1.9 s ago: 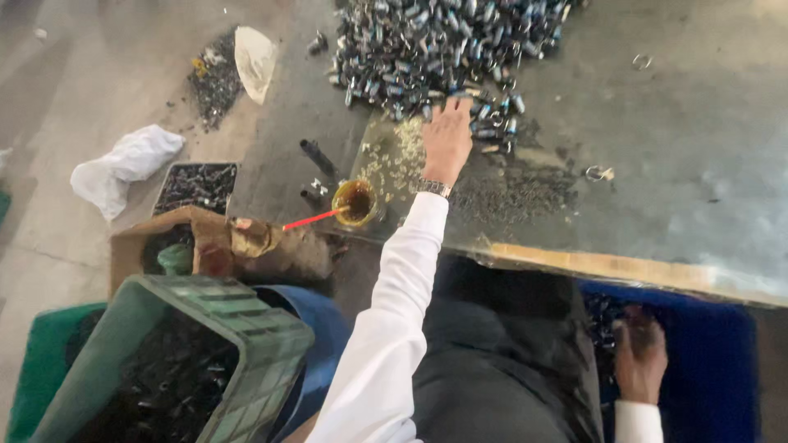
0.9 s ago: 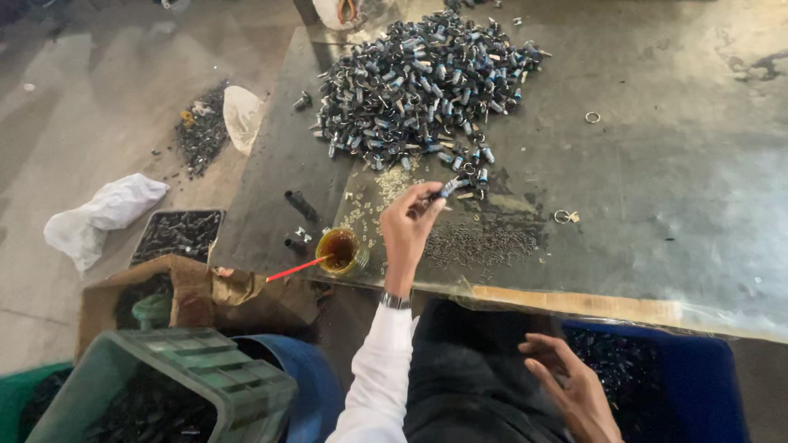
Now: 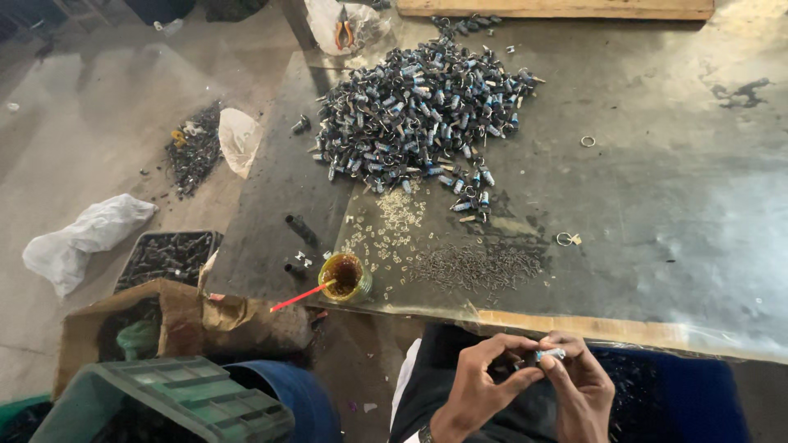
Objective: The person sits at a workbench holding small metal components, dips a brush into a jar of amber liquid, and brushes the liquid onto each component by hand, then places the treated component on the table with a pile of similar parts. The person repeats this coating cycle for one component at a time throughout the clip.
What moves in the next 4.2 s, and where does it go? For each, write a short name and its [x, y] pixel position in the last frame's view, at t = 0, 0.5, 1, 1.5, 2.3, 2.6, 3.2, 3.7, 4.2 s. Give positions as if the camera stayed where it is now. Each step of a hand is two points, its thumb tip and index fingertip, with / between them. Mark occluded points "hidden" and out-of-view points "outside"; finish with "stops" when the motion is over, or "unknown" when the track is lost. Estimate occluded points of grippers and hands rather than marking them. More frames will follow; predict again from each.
metal lock cylinder with key: [548, 356] [538, 349] [542, 354] [587, 350] [542, 370] [540, 364] [529, 355] [518, 349] [526, 349]
left hand: [539, 374]/[530, 344] [525, 366]/[525, 351] [526, 370]/[528, 367] [481, 338]/[483, 335] [486, 330]/[486, 306] [480, 327]/[477, 321] [470, 301]/[471, 294] [466, 296]/[466, 289] [462, 292]/[460, 289]
right hand: [545, 359]/[549, 351] [539, 355]/[520, 338] [538, 360]/[528, 350] [575, 353]/[573, 374] [549, 378]/[530, 374] [543, 373]/[527, 371] [539, 356]/[513, 357] [516, 356]/[507, 348] [531, 354]/[517, 352]

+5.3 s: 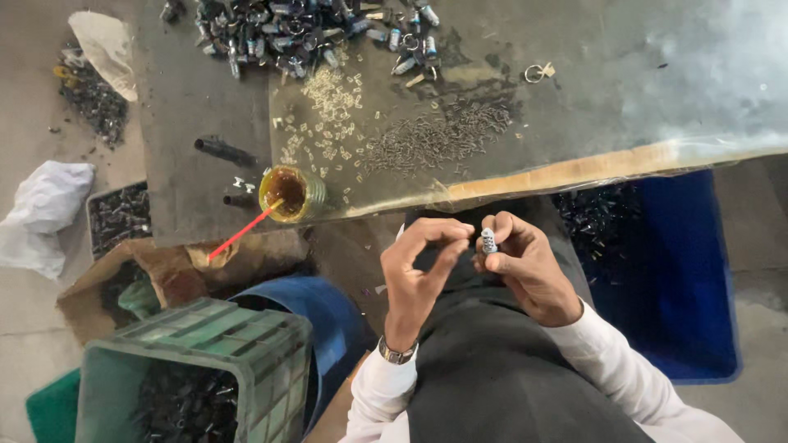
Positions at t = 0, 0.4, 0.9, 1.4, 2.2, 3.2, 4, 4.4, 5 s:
red-handled brush: [244, 230] [244, 230] [244, 230] [244, 230] [340, 232] [398, 222] [393, 222] [395, 219] [306, 236]
metal lock cylinder with key: [489, 241] [488, 243] [507, 234] [482, 244] [452, 216] [462, 225] [463, 223] [465, 223] [474, 216]
left hand: [460, 241]/[459, 234] [473, 245]/[469, 238] [488, 249]/[481, 246] [272, 240]/[232, 238] [302, 244]/[312, 233] [364, 226]/[374, 221] [361, 226]/[371, 221] [360, 224]/[372, 219] [268, 250]/[283, 244]
right hand: [487, 261]/[501, 244] [480, 266]/[503, 246] [499, 252]/[517, 238] [486, 256]/[484, 245] [465, 227]/[462, 224] [471, 229]/[472, 225] [472, 227]/[472, 221] [473, 227]/[473, 221] [486, 230]/[483, 227]

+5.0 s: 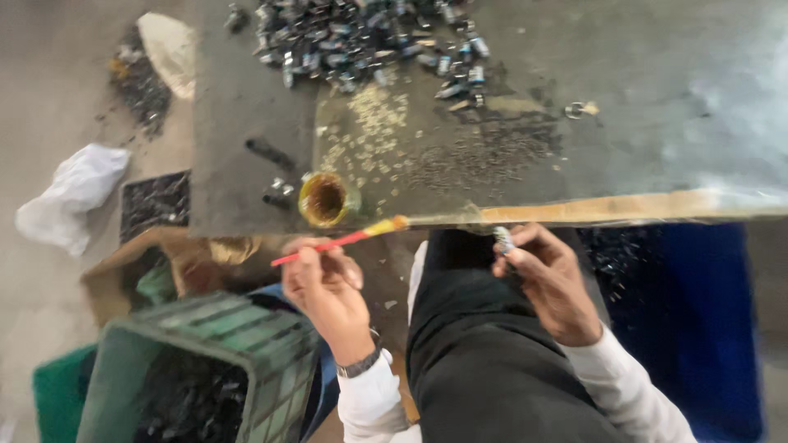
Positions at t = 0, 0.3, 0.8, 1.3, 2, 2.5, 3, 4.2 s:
red-handled brush: [341, 241] [282, 228] stops
metal lock cylinder with key: [504, 240] [567, 252] hidden hidden hidden hidden hidden hidden
metal lock cylinder with key: [477, 76] [477, 76] [477, 76] [469, 58] [528, 259] [514, 262] [515, 267] [532, 255]
left hand: [303, 251]/[317, 246] [270, 239]/[263, 242] [424, 201]/[421, 186] [496, 84]/[480, 61] [506, 257]/[509, 250] [498, 275]/[494, 262] [500, 275]/[500, 270] [502, 230]/[493, 204]
right hand: [515, 256]/[512, 252] [573, 261]/[575, 252] [652, 261]/[671, 256] [565, 271]/[570, 257] [527, 266]/[527, 252] [522, 271]/[512, 263] [519, 273]/[506, 266] [537, 266]/[526, 258]

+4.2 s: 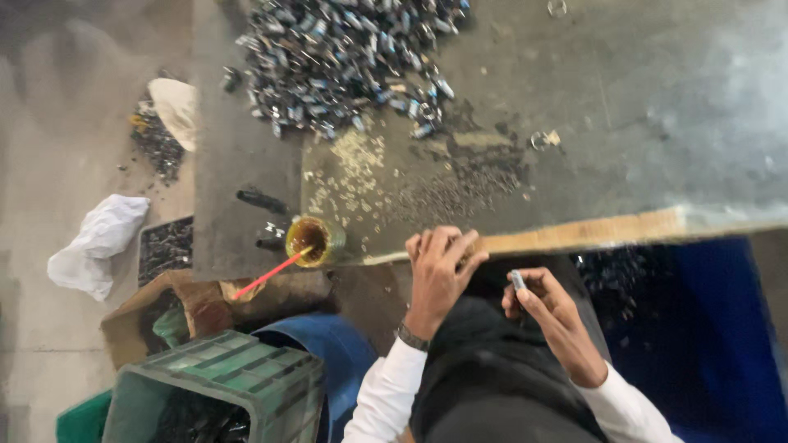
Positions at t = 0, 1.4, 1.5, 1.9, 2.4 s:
metal lock cylinder with key: [517, 282] [517, 231] [516, 231] [516, 222] [515, 221]
left hand: [485, 258]/[473, 234] [486, 234]/[487, 232] [487, 231]/[487, 233] [489, 228]/[482, 225] [490, 231]/[489, 219]
right hand: [523, 292]/[513, 284] [500, 236]/[504, 230] [500, 234]/[503, 228] [503, 228]/[506, 221] [501, 230]/[506, 221]

